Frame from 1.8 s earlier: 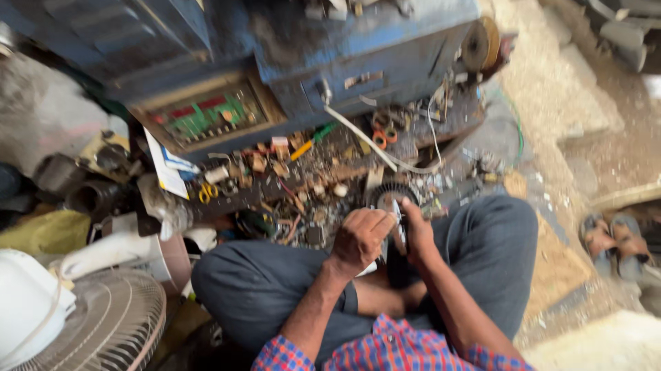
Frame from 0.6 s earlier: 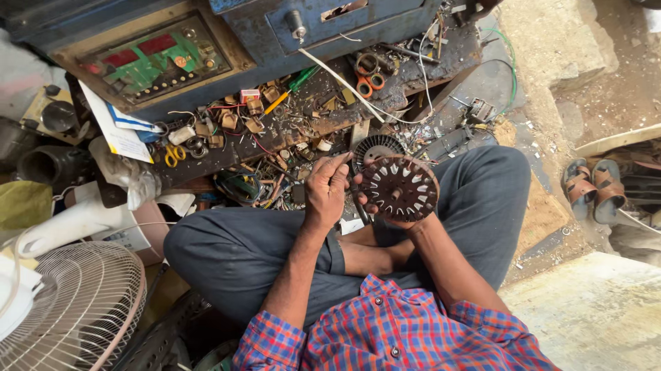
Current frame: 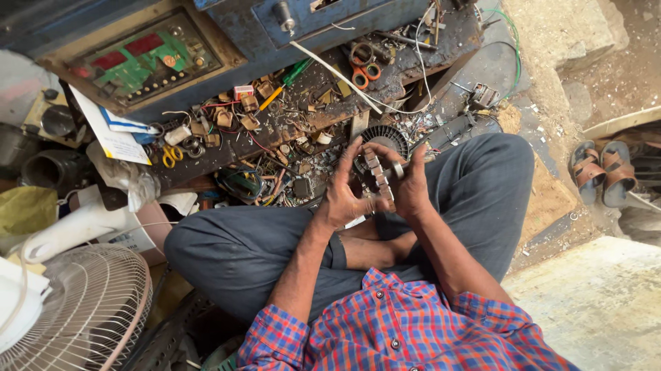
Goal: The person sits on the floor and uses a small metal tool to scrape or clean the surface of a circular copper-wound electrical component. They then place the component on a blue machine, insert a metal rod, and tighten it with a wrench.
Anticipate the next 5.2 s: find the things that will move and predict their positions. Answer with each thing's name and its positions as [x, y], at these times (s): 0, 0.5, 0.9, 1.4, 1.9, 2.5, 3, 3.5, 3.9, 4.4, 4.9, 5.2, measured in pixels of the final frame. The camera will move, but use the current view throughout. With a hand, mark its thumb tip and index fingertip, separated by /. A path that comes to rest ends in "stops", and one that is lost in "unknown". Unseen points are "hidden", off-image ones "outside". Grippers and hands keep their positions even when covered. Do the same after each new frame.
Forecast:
stator with white slot liners and shaft: [379, 177] [344, 162] [335, 162] [342, 167] [338, 174] [363, 148] [356, 159] [356, 150] [359, 147] [356, 152] stops
copper-wound stator: hidden hidden hidden hidden outside outside outside outside [186, 151] [203, 121] [193, 127] [193, 127]
thin metal scraping blade: [361, 205] [361, 208] [361, 210] hidden hidden outside hidden hidden hidden hidden hidden outside
left hand: [386, 209]/[358, 139] [314, 152]/[340, 149] [288, 159]/[340, 155] [310, 163]/[350, 157] [326, 165]/[345, 154] outside unknown
right hand: [427, 146]/[370, 146] [399, 144]/[367, 141] [398, 153]/[370, 140] [403, 155]/[382, 149] [373, 162]/[385, 190] [395, 151]/[391, 176] [388, 160]/[382, 182] [387, 155]/[386, 175] [392, 151]/[390, 177] [387, 157]/[388, 181] stops

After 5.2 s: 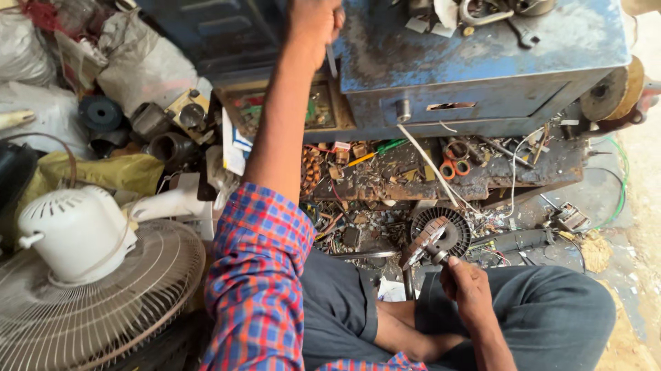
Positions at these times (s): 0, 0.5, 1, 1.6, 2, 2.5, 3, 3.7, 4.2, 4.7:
stator with white slot liners and shaft: [424, 242] [422, 254] [421, 245] [433, 243] [433, 252] [434, 255] [429, 247] [429, 250] [428, 252] [432, 247]
blue cabinet door: [456, 105] [456, 105] [456, 105] [456, 105] [456, 105] [456, 105] [456, 105] [509, 177] outside outside
left hand: [339, 3]/[337, 10] outside unknown
right hand: [456, 260]/[448, 282] [452, 269]/[447, 292] [452, 260]/[445, 280] [462, 261]/[455, 285] [459, 265]/[452, 288] [458, 265]/[451, 289] [454, 262]/[449, 286] [440, 270]/[442, 270] [442, 260]/[444, 276] [448, 259]/[446, 277]

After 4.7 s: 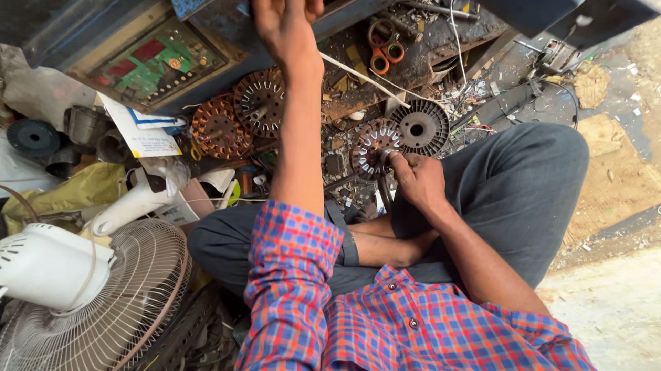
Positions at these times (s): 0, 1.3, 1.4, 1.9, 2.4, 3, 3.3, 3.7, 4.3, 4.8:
stator with white slot liners and shaft: [377, 148] [376, 147] [378, 147] [381, 140] [388, 145] stops
metal winding guide bracket: hidden [355, 78] [354, 81] [282, 101] [218, 60] outside hidden hidden hidden hidden
metal winding guide bracket: hidden hidden hidden hidden hidden hidden hidden hidden [371, 27] [349, 108]
left hand: outside [336, 71]/[337, 63] [332, 70]/[333, 69] [262, 110]/[245, 108] [210, 95]/[185, 94] outside [286, 43]/[268, 38] [357, 3]/outside [358, 25]/[364, 22] [325, 103]/[329, 89]
right hand: [394, 154]/[401, 172] [394, 152]/[400, 166] [396, 151]/[400, 167] [400, 145]/[404, 161] [406, 144]/[410, 162] [406, 146]/[409, 164] [410, 147]/[412, 165] [408, 150]/[410, 166] [407, 147]/[410, 164] [409, 144]/[408, 159]

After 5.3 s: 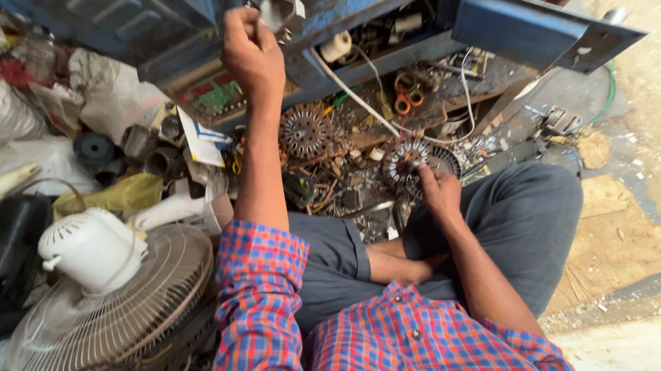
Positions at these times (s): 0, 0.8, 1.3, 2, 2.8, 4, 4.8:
stator with white slot liners and shaft: [408, 163] [409, 163] [409, 164] [408, 168] [408, 164] [368, 300] [451, 277]
metal winding guide bracket: [281, 15] outside outside stops
white insulating sleeve: [353, 96] [353, 96] [389, 100] [384, 100] hidden hidden hidden
left hand: [260, 21]/[255, 16] [408, 113]/[408, 115] [339, 25]/[342, 20] [378, 104]/[380, 97] [390, 52]/[387, 30] outside/[349, 261] [226, 338]/[243, 289]
right hand: [422, 167]/[423, 185] [421, 168]/[425, 185] [422, 167]/[427, 185] [420, 171]/[426, 186] [427, 167]/[429, 185] [403, 302]/[365, 242] [509, 253]/[446, 250]

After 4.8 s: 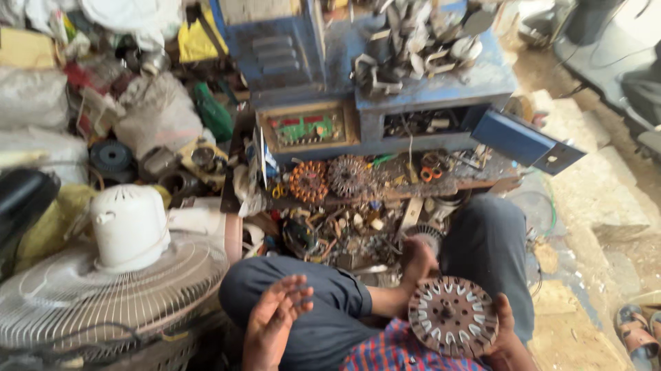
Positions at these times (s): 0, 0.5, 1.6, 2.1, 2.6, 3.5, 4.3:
stator with white slot liners and shaft: [452, 316] [500, 252] [596, 6] [450, 31] [435, 33] [436, 25] [425, 29]
left hand: [280, 309]/[292, 278] [344, 213]/[343, 196] [449, 94]/[448, 87] [468, 125]/[458, 108] [463, 147]/[461, 119] [454, 130]/[458, 111] [463, 140]/[457, 120]
right hand: [501, 296]/[449, 293] [525, 220]/[469, 222] outside outside/[444, 18] outside/[428, 20] outside/[430, 7] outside/[420, 22]

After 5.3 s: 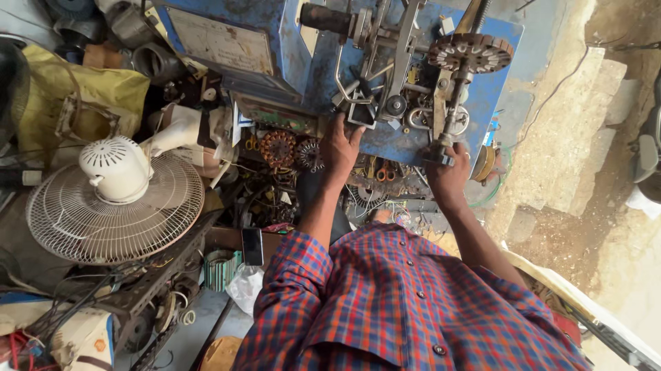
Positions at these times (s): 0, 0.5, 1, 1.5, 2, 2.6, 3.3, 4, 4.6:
small steel wrench: hidden [411, 177] [412, 180] [364, 185] [327, 163] [351, 112] hidden hidden [314, 71]
left hand: [363, 126]/[342, 111] [417, 181]/[412, 169] [413, 188]/[407, 163] [338, 188]/[345, 177] [322, 161]/[336, 163] [342, 94]/[342, 72] [343, 56]/[341, 56] outside [304, 54]/[318, 68]
right hand: [428, 155]/[434, 150] [425, 164]/[430, 161] [421, 186]/[421, 179] [399, 178]/[392, 165] [366, 162]/[365, 151] [345, 97]/[355, 72] [336, 89]/[348, 68] [383, 54]/[387, 43] [336, 110]/[342, 96]

